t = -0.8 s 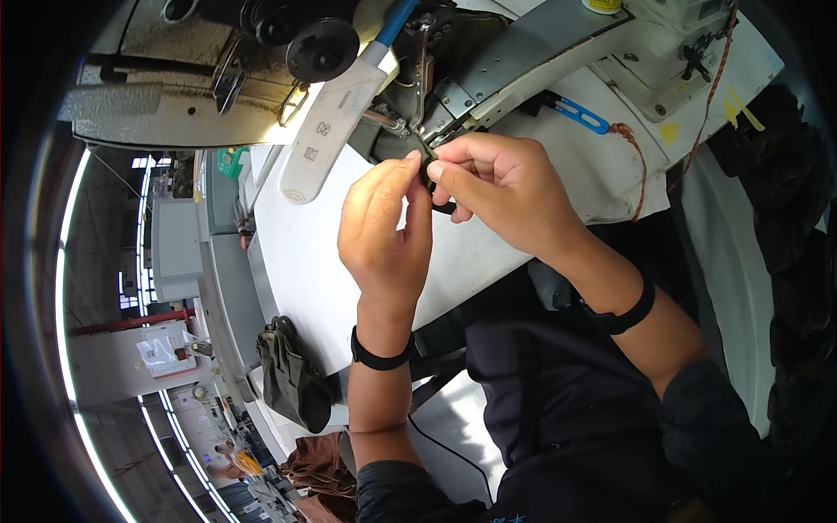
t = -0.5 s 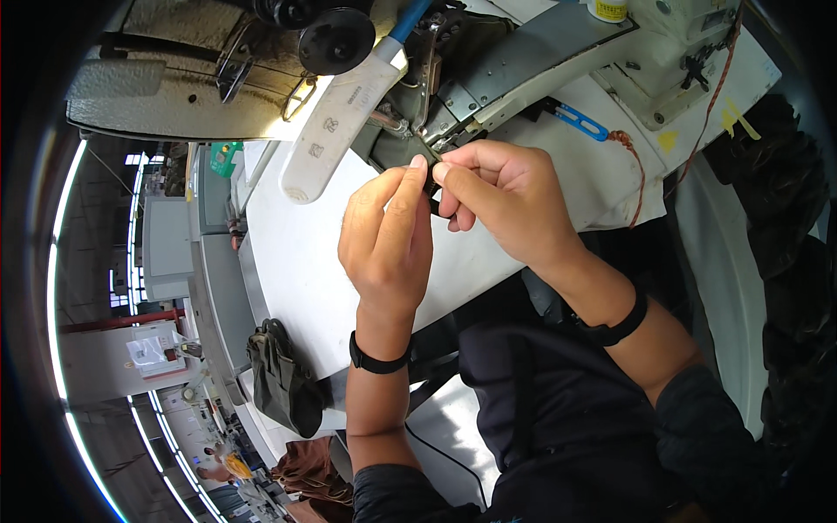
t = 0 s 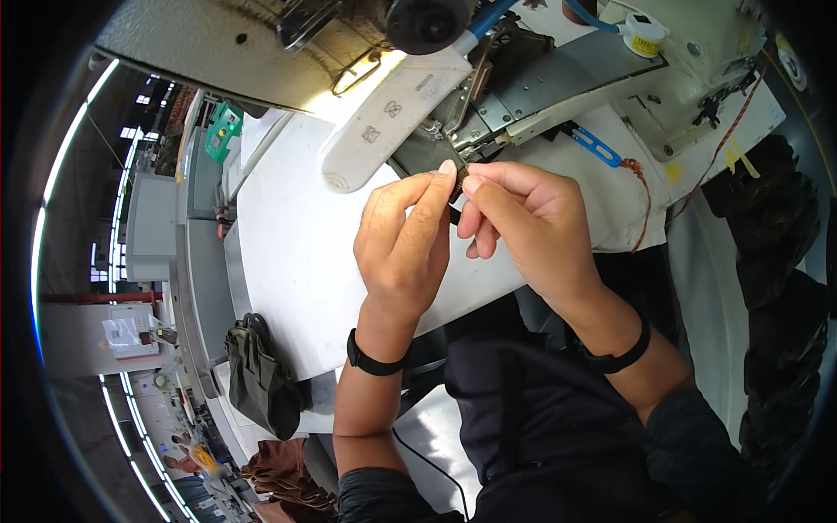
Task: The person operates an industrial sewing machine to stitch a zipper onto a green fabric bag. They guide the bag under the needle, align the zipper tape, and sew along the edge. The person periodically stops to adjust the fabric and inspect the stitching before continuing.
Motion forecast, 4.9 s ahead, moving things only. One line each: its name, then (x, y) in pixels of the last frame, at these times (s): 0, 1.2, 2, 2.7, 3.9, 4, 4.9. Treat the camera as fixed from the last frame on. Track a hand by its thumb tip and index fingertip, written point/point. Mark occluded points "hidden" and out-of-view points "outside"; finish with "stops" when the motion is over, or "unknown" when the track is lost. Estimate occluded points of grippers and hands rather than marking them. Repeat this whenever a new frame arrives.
olive green zippered fabric bag: (445, 167) (432, 178) (424, 171) (413, 147) (436, 180) (436, 181) (438, 171)
left hand: (436, 196)/(451, 166) (437, 176)/(433, 157) (426, 171)/(423, 151) (409, 174)/(424, 150) (439, 182)/(438, 162) (438, 180)/(439, 162) (434, 161)/(433, 151)
right hand: (472, 182)/(454, 187) (453, 166)/(450, 176) (472, 166)/(442, 174) (440, 217)/(420, 162) (457, 161)/(453, 178) (456, 161)/(452, 179) (477, 160)/(455, 167)

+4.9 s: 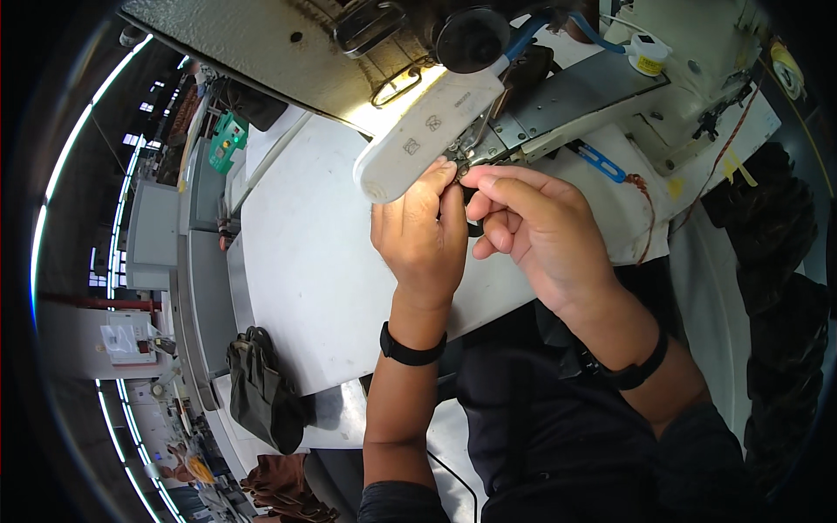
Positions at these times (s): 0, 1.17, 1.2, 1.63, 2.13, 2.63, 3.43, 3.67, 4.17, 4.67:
olive green zippered fabric bag: (455, 186) (437, 192) (436, 195) (447, 191) (448, 189) (431, 176) (356, 197) (345, 198) (376, 204) (366, 212)
left hand: (449, 176)/(450, 166) (443, 176)/(445, 167) (443, 176)/(445, 167) (438, 178)/(446, 166) (441, 175)/(448, 164) (459, 210)/(435, 142) (415, 233)/(405, 182) (446, 193)/(427, 157) (461, 157)/(459, 162) (463, 166)/(457, 155)
right hand: (494, 175)/(472, 182) (536, 182)/(517, 175) (526, 170)/(509, 167) (481, 133)/(476, 147) (485, 135)/(474, 140) (476, 123)/(478, 141) (482, 119)/(479, 137) (473, 122)/(474, 136) unknown

